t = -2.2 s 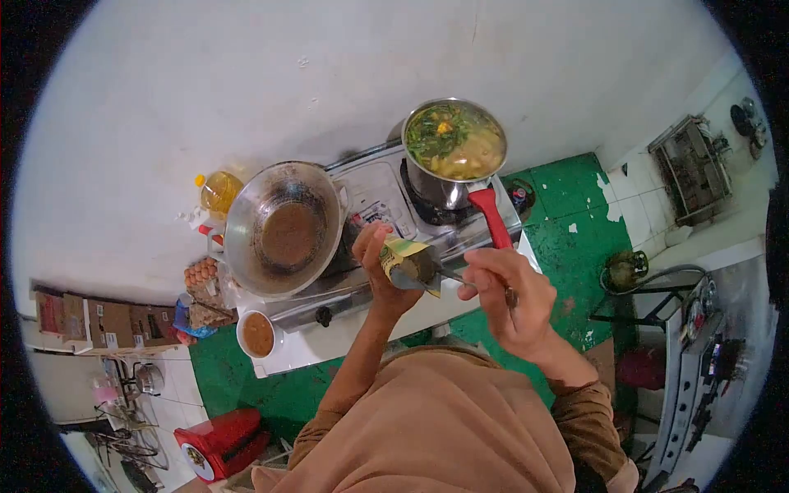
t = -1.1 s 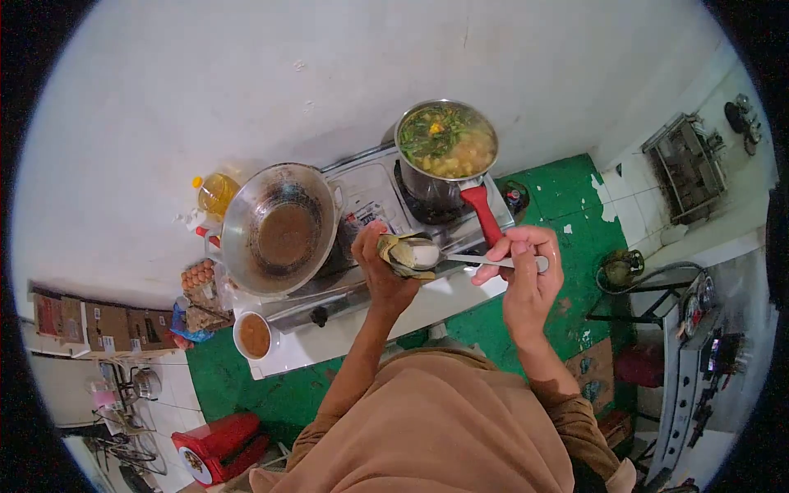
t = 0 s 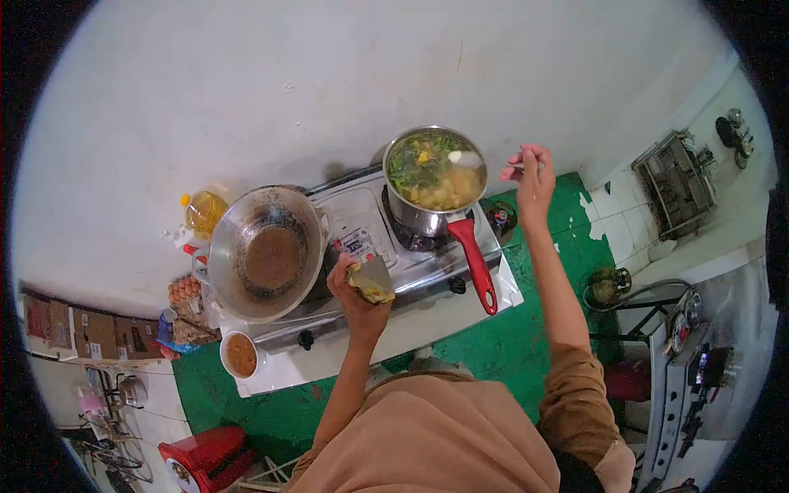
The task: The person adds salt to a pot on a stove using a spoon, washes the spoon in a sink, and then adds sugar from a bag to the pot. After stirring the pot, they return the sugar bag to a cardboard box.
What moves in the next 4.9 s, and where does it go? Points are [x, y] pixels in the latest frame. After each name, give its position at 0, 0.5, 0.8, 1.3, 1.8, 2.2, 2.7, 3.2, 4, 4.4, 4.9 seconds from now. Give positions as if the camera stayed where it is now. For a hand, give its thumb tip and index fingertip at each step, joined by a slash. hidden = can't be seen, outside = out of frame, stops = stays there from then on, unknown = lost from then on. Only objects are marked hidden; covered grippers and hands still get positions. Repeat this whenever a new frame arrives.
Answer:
metal spoon: [491, 163] [468, 172] [465, 195] [441, 169] [469, 169] [466, 165] [470, 167] [297, 376] [305, 354] stops
small yellow-green seasoning packet: [371, 280] [368, 278] [373, 278] [382, 296] [362, 313] [340, 323] [244, 395] [183, 404] [191, 359] [195, 346] [220, 299]
left hand: [388, 286]/[347, 259] [383, 282]/[340, 256] [388, 285]/[345, 258] [396, 302]/[358, 279] [383, 311]/[330, 301] [361, 324]/[309, 310] [266, 401]/[217, 384] [197, 408]/[163, 394] [203, 363]/[172, 349] [202, 349]/[175, 331] [201, 325]/[193, 308]
right hand: [529, 151]/[522, 147] [486, 165]/[486, 159] [487, 200]/[486, 193] [453, 167]/[450, 160] [484, 178]/[481, 173] [487, 177]/[484, 171] [549, 182]/[531, 175] [316, 377]/[311, 377] [312, 359]/[327, 354] [194, 353]/[200, 339] [225, 299]/[226, 293]

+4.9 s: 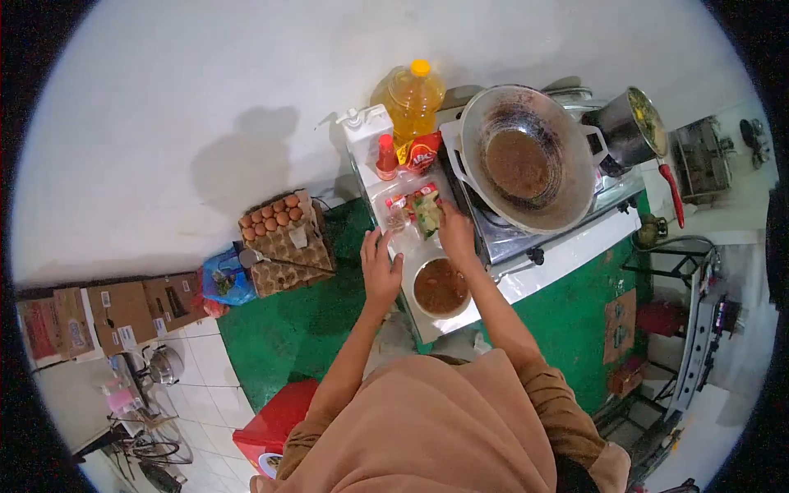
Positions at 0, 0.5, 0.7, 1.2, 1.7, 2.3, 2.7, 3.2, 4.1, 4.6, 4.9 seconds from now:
metal spoon: [510, 271] [510, 271] [510, 271] [510, 271] [505, 276] [370, 348] [254, 392] [160, 384] [80, 384] hidden hidden
left hand: [399, 256]/[390, 231] [409, 244]/[407, 222] [412, 247]/[410, 225] [406, 255]/[398, 231] [368, 314]/[353, 302] [350, 381]/[332, 381] [258, 415]/[246, 416] [182, 429]/[178, 429] [102, 416]/[101, 416] [78, 381]/[77, 379] [71, 366]/[71, 361]
right hand: [444, 213]/[442, 205] [441, 219]/[443, 213] [445, 220]/[446, 215] [466, 271]/[466, 264] [520, 280]/[518, 269] [531, 318]/[528, 314] [270, 392]/[259, 391] [153, 381]/[152, 376] [69, 385]/[68, 381] [53, 352]/[52, 345] [54, 350]/[54, 347]

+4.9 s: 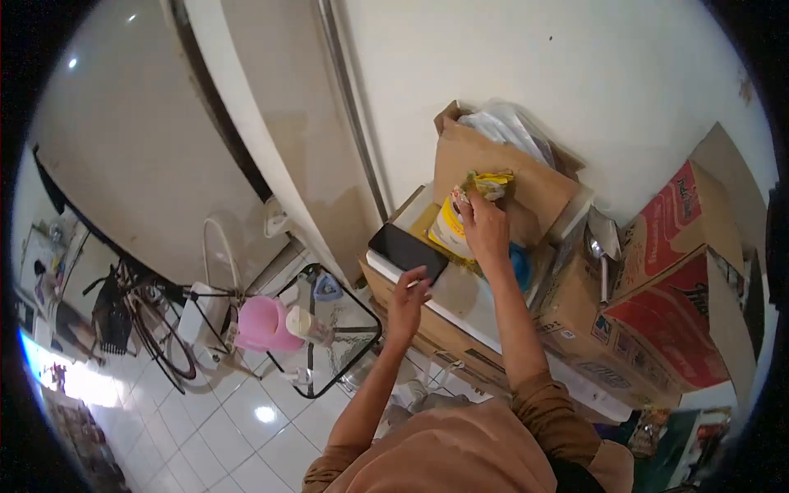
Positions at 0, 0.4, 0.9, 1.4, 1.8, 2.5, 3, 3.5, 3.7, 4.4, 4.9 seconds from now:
yellow and clear sugar bag: [462, 217] [457, 211] [426, 248] [481, 457] outside outside hidden hidden hidden hidden hidden
left hand: [425, 283]/[424, 270] [440, 248]/[435, 234] [363, 279]/[416, 271] [472, 434]/[497, 446] [602, 488]/outside [669, 483]/outside unknown
right hand: [461, 202]/[468, 201] [457, 200]/[458, 189] [441, 306]/[435, 283] outside unknown

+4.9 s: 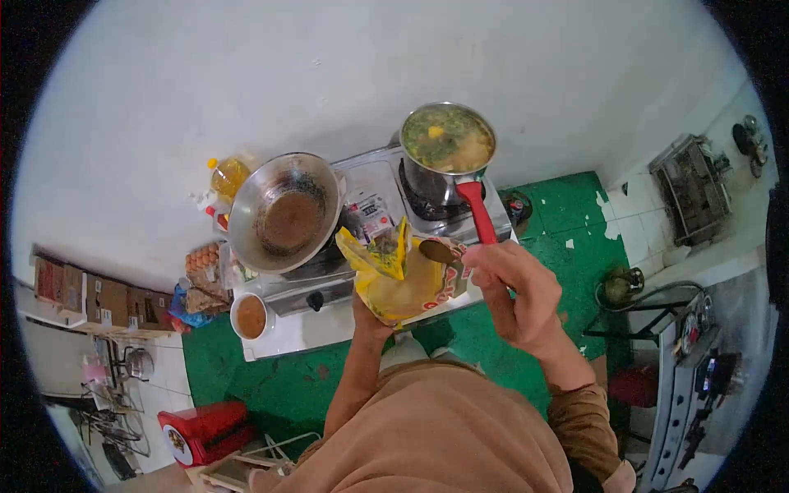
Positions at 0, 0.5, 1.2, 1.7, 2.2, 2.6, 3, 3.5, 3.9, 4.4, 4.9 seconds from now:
metal spoon: [461, 261] [427, 219] [449, 175] [457, 174] [455, 188] [457, 188] [460, 180] [453, 177] [450, 173] [448, 168] [443, 163]
yellow and clear sugar bag: [403, 279] [379, 252] [392, 233] [397, 230] [397, 237] [402, 236] [400, 235] [397, 235] [396, 230] [396, 225] [391, 223]
left hand: [359, 273]/[385, 258] [337, 253]/[363, 242] [347, 246]/[373, 227] [352, 240]/[378, 220] [348, 253]/[371, 234] [352, 256]/[377, 233] unknown
right hand: [473, 278]/[471, 252] [454, 198]/[447, 189] [479, 147]/[474, 139] [485, 161]/[477, 149] [478, 171]/[467, 163] [480, 160]/[471, 154] [490, 149]/[483, 142] [489, 140]/[481, 135] [484, 136]/[475, 131] [481, 132]/[473, 128] [479, 127]/[471, 122]

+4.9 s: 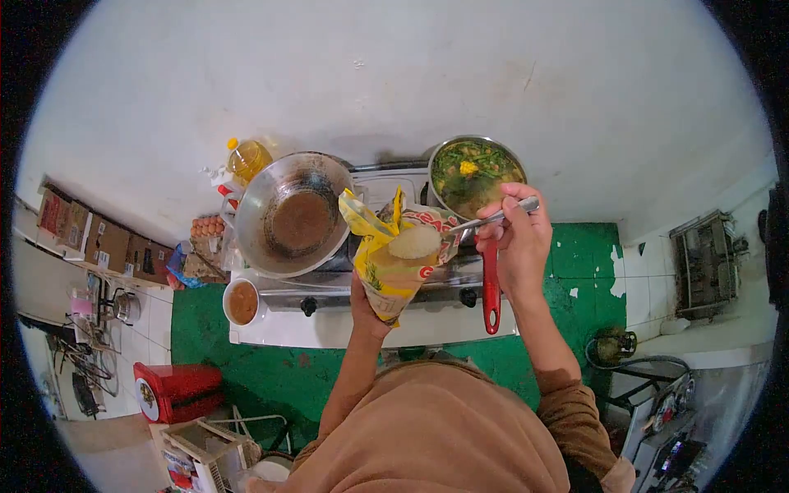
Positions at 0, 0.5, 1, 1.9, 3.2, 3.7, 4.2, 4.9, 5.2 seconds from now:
metal spoon: [465, 227] [470, 202] [505, 161] [524, 172] [488, 169] [511, 171] [486, 175] [495, 179] [510, 176]
yellow and clear sugar bag: [398, 261] [401, 240] [395, 227] [357, 238] [346, 250] [344, 253] stops
left hand: [354, 271]/[381, 251] [360, 250]/[385, 231] [356, 245]/[383, 227] [327, 257]/[355, 242] [315, 273]/[345, 257] stops
right hand: [514, 197]/[507, 188] [519, 178]/[512, 168] [553, 147]/[547, 138] [559, 169]/[555, 165] [497, 157]/[496, 152] [517, 147]/[513, 158] [492, 169]/[492, 171] [503, 169]/[502, 167] [529, 169]/[525, 173]

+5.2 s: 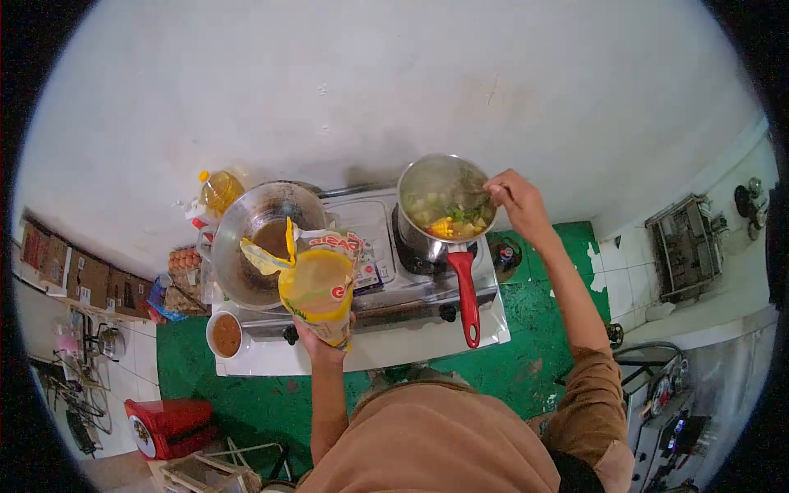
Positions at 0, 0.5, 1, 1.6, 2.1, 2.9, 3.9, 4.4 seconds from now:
metal spoon: [477, 194] [454, 197] [461, 194] [475, 213] [489, 220] [491, 186] [385, 326] hidden
yellow and clear sugar bag: [318, 283] [319, 287] [317, 288] [317, 295] [325, 306] [272, 368] [161, 426] [103, 405]
left hand: [293, 306]/[317, 287] [291, 309]/[316, 289] [292, 310]/[316, 290] [293, 318]/[317, 297] [302, 330]/[328, 307] [266, 394]/[280, 366] [163, 445]/[163, 424] [97, 408]/[96, 388]
right hand: [495, 186]/[491, 189] [459, 186]/[458, 186] [467, 183]/[469, 182] [496, 229]/[492, 222] [506, 227]/[503, 223] [542, 168]/[528, 172] [382, 326]/[392, 326] [104, 393]/[94, 369]

